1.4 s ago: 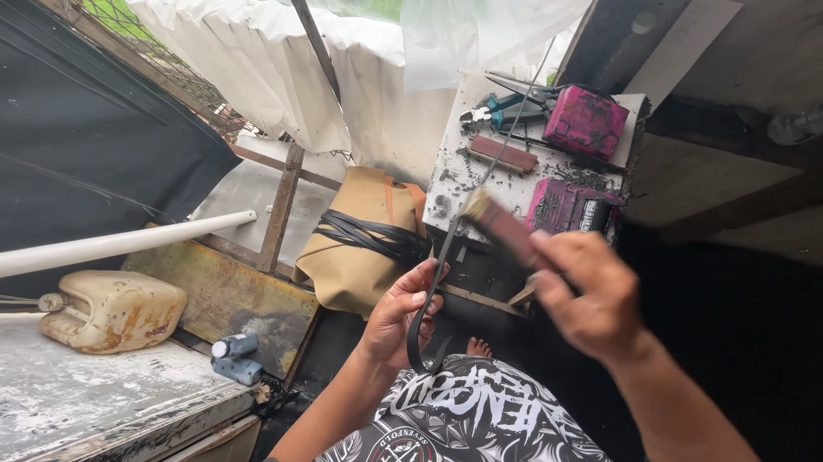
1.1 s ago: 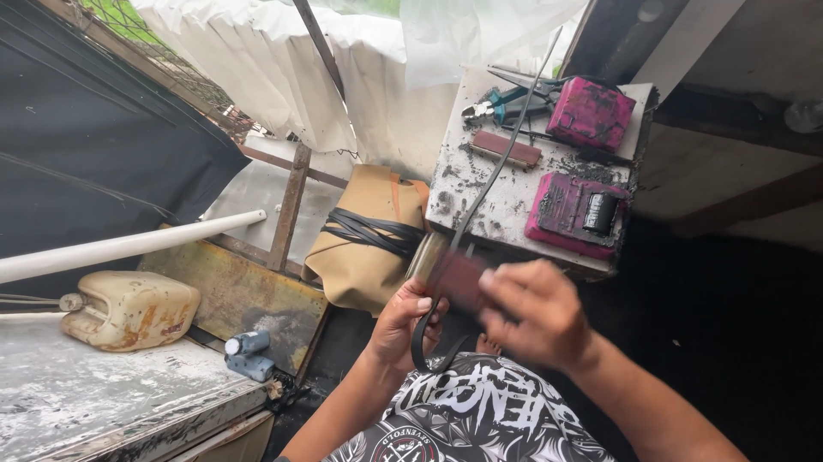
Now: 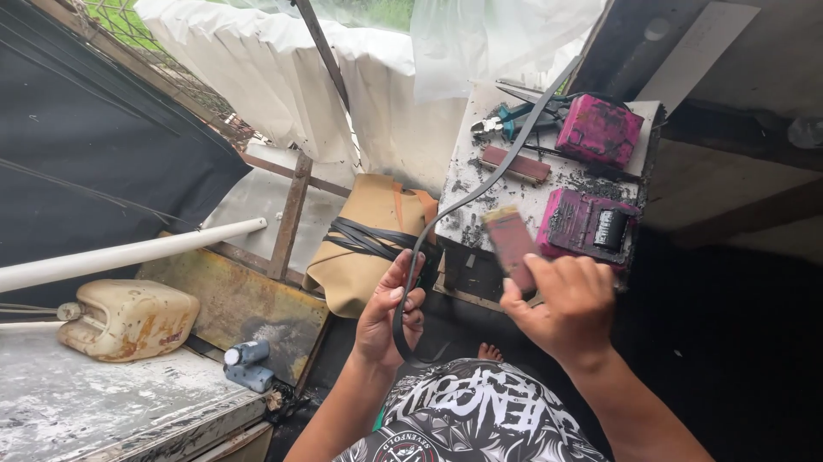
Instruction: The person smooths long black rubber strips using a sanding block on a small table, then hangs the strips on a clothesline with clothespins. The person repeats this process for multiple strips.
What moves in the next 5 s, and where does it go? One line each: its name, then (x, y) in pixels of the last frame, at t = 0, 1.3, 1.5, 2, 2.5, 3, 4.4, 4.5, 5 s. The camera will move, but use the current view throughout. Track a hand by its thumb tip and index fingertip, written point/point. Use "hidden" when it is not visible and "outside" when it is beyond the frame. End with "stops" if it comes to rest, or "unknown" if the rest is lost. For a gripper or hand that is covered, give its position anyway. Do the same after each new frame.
long black rubber strip: (437, 218) (473, 236) (463, 248) (450, 250) (446, 260) (450, 254) (453, 254) (441, 259) (431, 254)
wide reddish-brown sanding block: (513, 248) (480, 219) (480, 219) (464, 216) (488, 251) (466, 268) (494, 216) (494, 216) (512, 238)
left hand: (402, 296)/(407, 252) (433, 361)/(437, 338) (424, 333)/(423, 312) (423, 304)/(430, 277) (430, 299)/(437, 270) (430, 300)/(435, 273) (444, 284)/(441, 276) (434, 278)/(434, 263) (417, 283)/(423, 254)
right hand: (512, 283)/(531, 262) (539, 86)/(526, 94) (531, 114)/(512, 103) (470, 250)/(483, 205) (491, 287)/(499, 248) (486, 292)/(482, 278) (468, 298)/(468, 283) (473, 273)/(480, 252) (508, 266)/(526, 235)

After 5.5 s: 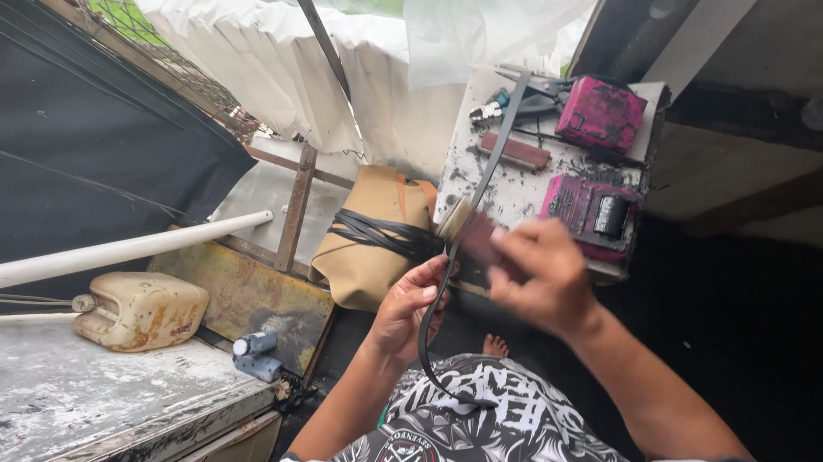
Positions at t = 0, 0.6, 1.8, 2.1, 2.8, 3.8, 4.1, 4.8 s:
long black rubber strip: (454, 250) (454, 248) (452, 260) (439, 262) (461, 250) (463, 266) (462, 269) (478, 227)
wide reddish-brown sanding block: (478, 239) (434, 314) (464, 190) (459, 250) (454, 283) (475, 239) (475, 213) (458, 281)
left hand: (435, 292)/(443, 260) (441, 285)/(447, 254) (432, 324)/(436, 296) (420, 314)/(428, 273) (437, 320)/(444, 287) (442, 311)/(454, 272) (436, 339)/(440, 316) (440, 323)/(456, 292)
right hand: (489, 266)/(495, 239) (463, 343)/(451, 317) (466, 220)/(475, 176) (467, 280)/(470, 243) (477, 318)/(470, 282) (481, 281)/(474, 230) (478, 247)/(484, 206) (483, 305)/(476, 269)

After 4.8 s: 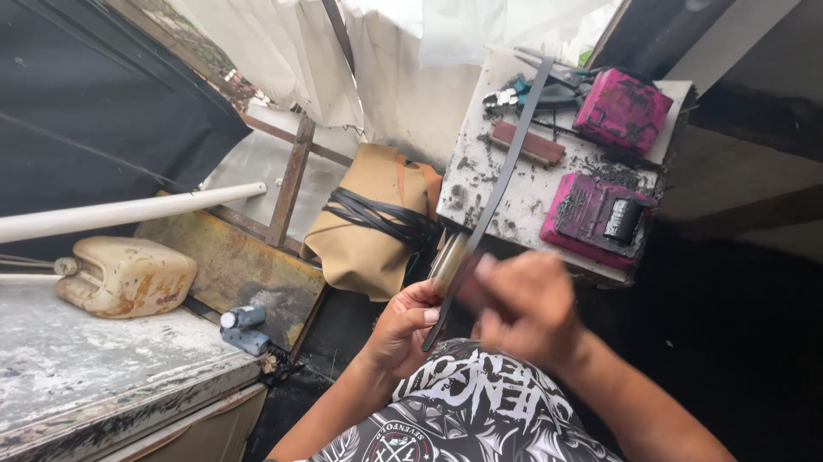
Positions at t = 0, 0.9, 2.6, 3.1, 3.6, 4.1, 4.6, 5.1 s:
long black rubber strip: (486, 218) (482, 199) (606, 280) (460, 238) (449, 284) (420, 261) (398, 236) (467, 210)
wide reddish-brown sanding block: (464, 276) (428, 383) (504, 195) (504, 195) (504, 195) (492, 188) (519, 118) (531, 124)
left hand: (440, 316)/(457, 284) (438, 290)/(450, 254) (442, 265)/(432, 222) (293, 233)/(274, 212) (336, 283)/(330, 243) (396, 293)/(415, 283) (393, 265)/(400, 254) (422, 235)/(431, 222)
right hand: (488, 303)/(484, 265) (465, 414)/(440, 364) unknown

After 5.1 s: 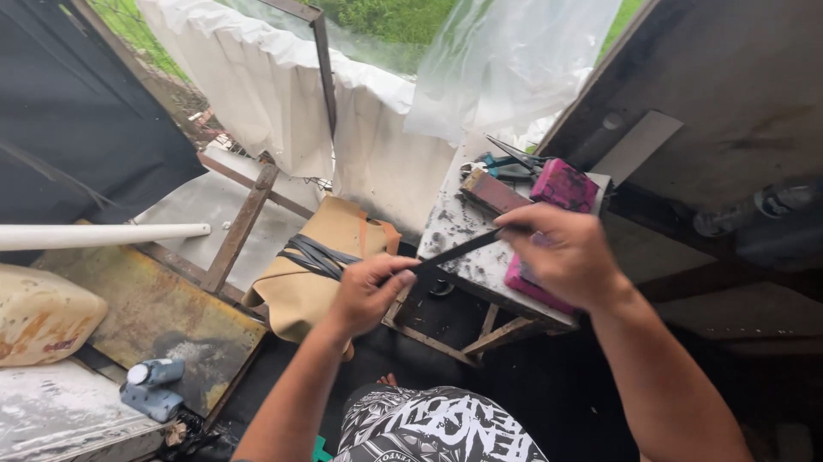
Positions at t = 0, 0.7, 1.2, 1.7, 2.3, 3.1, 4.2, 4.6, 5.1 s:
long black rubber strip: (457, 252) (522, 230) (526, 237) (515, 236) (516, 240) (600, 281) (572, 259) (514, 249) (531, 260)
left hand: (411, 272)/(419, 262) (449, 212)/(453, 204) (472, 221)/(474, 214) (460, 213)/(461, 207) (459, 215)/(458, 212) (531, 253)/(533, 252) (553, 261)/(558, 251) (455, 229)/(454, 219) (474, 239)/(474, 235)
right hand: (506, 234)/(494, 224) (606, 254)/(600, 250) (596, 261)/(588, 258) (580, 263)/(573, 262) (579, 263)/(573, 261) (661, 307)/(656, 304) (621, 274)/(608, 270) (592, 276)/(578, 271) (613, 288)/(599, 283)

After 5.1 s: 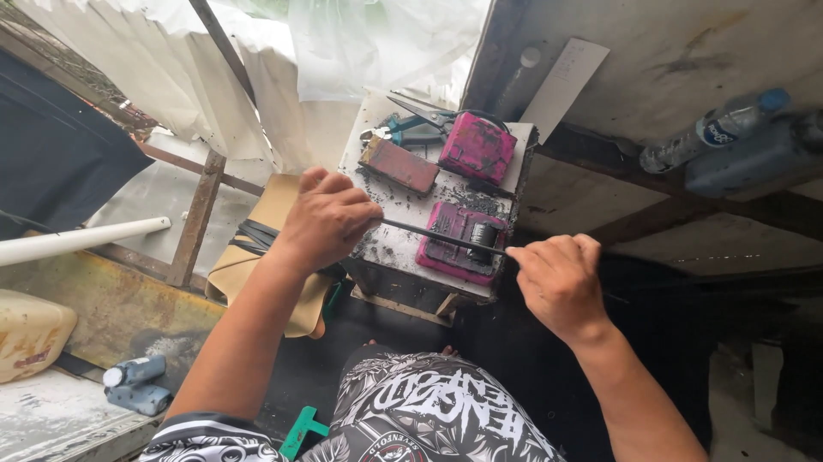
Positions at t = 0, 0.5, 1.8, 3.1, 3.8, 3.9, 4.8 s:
long black rubber strip: (440, 236) (528, 267) (507, 263) (498, 259) (406, 224) (411, 226) (550, 272)
left hand: (379, 219)/(379, 216) (461, 248)/(459, 246) (432, 237)/(428, 239) (453, 248)/(460, 238) (321, 196)/(323, 189) (327, 201)/(329, 195) (465, 240)/(448, 250)
right hand: (528, 258)/(511, 254) (615, 298)/(600, 290) (586, 291)/(568, 286) (548, 273)/(533, 265) (509, 255)/(491, 249) (516, 258)/(498, 251) (666, 307)/(642, 293)

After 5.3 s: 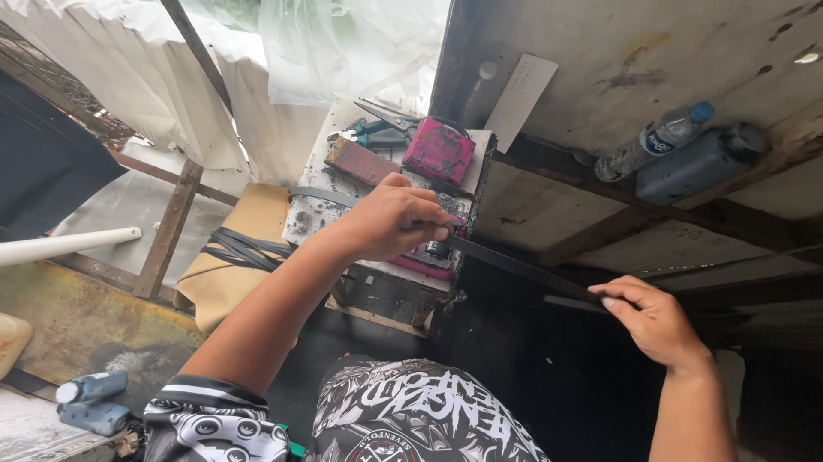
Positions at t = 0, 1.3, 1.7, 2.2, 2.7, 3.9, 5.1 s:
long black rubber strip: (514, 266) (374, 216) (412, 233) (489, 264) (513, 265) (398, 212) (452, 245)
left hand: (446, 233)/(449, 232) (291, 193)/(290, 186) (332, 205)/(330, 205) (408, 229)/(398, 234) (432, 231)/(435, 227) (283, 181)/(284, 168) (337, 202)/(331, 212)
right hand: (607, 300)/(591, 291) (474, 249)/(456, 241) (514, 263)/(496, 257) (596, 302)/(573, 293) (608, 304)/(597, 292) (524, 251)/(511, 246) (590, 286)/(561, 279)

